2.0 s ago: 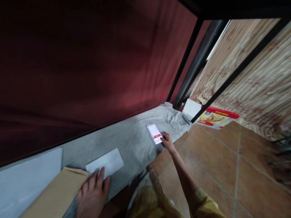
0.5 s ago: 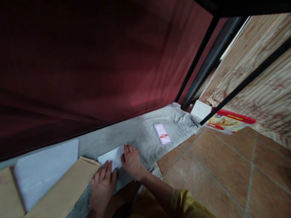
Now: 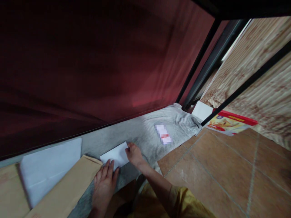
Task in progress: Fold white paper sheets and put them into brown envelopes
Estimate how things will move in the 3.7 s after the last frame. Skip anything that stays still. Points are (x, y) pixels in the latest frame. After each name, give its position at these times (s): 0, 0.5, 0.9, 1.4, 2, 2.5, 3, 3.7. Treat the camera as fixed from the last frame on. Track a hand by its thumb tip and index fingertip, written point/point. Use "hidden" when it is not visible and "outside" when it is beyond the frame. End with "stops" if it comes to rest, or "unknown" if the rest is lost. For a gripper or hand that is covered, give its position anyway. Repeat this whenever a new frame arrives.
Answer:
folded white paper: (115, 156) (120, 156) (120, 154) (118, 158) (119, 157) (124, 150) (124, 150) (121, 156)
brown envelope: (67, 190) (67, 190) (67, 190) (37, 211) (67, 193) (73, 192) (85, 185) (77, 190)
left hand: (115, 172)/(114, 162) (121, 174)/(120, 163) (119, 178)/(115, 166) (94, 179)/(74, 168) (103, 178)/(92, 161) (104, 180)/(104, 162) (102, 183)/(105, 163) (99, 181)/(89, 165)
right hand: (127, 150)/(126, 148) (130, 149)/(129, 142) (118, 165)/(115, 156) (120, 163)/(118, 152) (123, 158)/(120, 151) (115, 167)/(111, 174) (115, 166)/(109, 167) (128, 153)/(127, 146)

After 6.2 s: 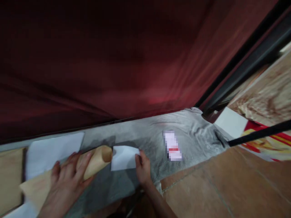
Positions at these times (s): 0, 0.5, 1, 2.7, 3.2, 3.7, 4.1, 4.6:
folded white paper: (125, 157) (128, 158) (125, 161) (130, 164) (133, 163) (136, 162) (129, 163) (126, 168)
brown envelope: (73, 171) (72, 178) (76, 181) (76, 175) (74, 167) (82, 169) (87, 177) (89, 178)
left hand: (91, 172)/(90, 155) (89, 180)/(85, 159) (95, 186)/(92, 161) (93, 183)/(99, 158) (94, 173)/(113, 159) (96, 176)/(112, 160) (102, 184)/(101, 159) (104, 187)/(102, 159)
right hand: (137, 155)/(134, 153) (141, 157)/(142, 154) (139, 158)/(140, 154) (140, 161)/(142, 158) unknown

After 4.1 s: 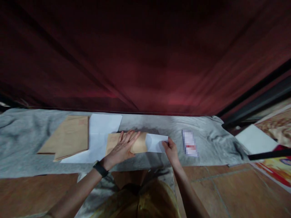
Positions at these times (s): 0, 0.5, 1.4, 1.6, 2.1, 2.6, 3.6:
folded white paper: (156, 143) (155, 144) (151, 142) (151, 139) (153, 140) (156, 139) hidden
brown envelope: (127, 143) (128, 144) (134, 144) (133, 143) (135, 143) (138, 138) (138, 129)
left hand: (134, 153)/(139, 133) (135, 155)/(139, 134) (137, 153)/(142, 134) (138, 153)/(143, 134) (138, 152)/(145, 135) (138, 149)/(133, 134) (137, 147)/(136, 141)
right hand: (163, 142)/(162, 141) (161, 142)/(159, 141) (156, 143)/(155, 143) (154, 145)/(152, 143) (153, 145)/(155, 141) (153, 144)/(153, 143) (151, 146)/(151, 143)

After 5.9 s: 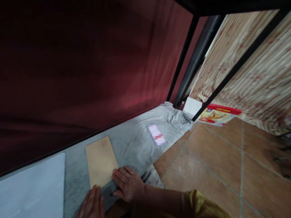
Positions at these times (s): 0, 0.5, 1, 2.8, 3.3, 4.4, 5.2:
brown envelope: (101, 162) (102, 161) (99, 161) (108, 153) (132, 143) (139, 139) (139, 141)
right hand: (113, 197)/(112, 178) (111, 192)/(113, 176) (107, 186)/(107, 177) (123, 159)/(125, 160) (145, 150)/(146, 150) (148, 157)/(145, 150) (120, 179)/(114, 175)

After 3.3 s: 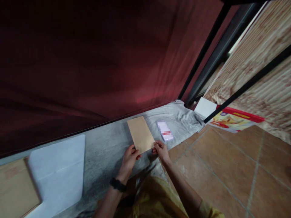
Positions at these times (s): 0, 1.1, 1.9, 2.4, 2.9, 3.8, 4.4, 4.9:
brown envelope: (141, 134) (150, 132) (143, 138) stops
white paper sheet: (59, 171) (59, 171) (59, 171) (59, 171) (56, 178) (87, 168) (111, 152) (116, 153)
left hand: (142, 150)/(139, 146) (138, 153)/(136, 148) (62, 197)/(37, 194) (85, 192)/(70, 187) (72, 196)/(78, 192) (106, 182)/(102, 174) (110, 177)/(106, 168) (97, 157)/(94, 156)
right hand: (153, 143)/(153, 143) (155, 150)/(153, 143) (129, 165)/(124, 160) (112, 165)/(106, 164) (83, 165)/(86, 165) (110, 151)/(106, 149) (128, 148)/(127, 137) (129, 146)/(127, 142)

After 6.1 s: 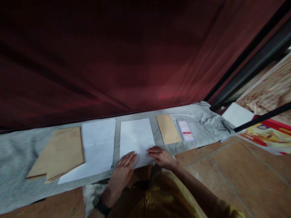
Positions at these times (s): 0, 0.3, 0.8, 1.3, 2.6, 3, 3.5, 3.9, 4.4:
white paper sheet: (136, 140) (137, 141) (133, 115) (134, 130) (135, 142) (135, 138) (135, 135) stops
left hand: (131, 169)/(138, 157) (116, 171)/(129, 157) (110, 127)/(106, 119) (117, 139)/(114, 142) (121, 158)/(121, 162) (121, 142)/(121, 146) (121, 136)/(118, 137) (121, 134)/(118, 135) (122, 134)/(120, 135)
right hand: (154, 159)/(146, 158) (157, 157)/(148, 155) (159, 116)/(157, 118) (151, 110)/(151, 106) (153, 145)/(152, 145) (151, 136)/(152, 137) (150, 131)/(152, 132) (149, 129)/(151, 129) (138, 135)/(139, 128)

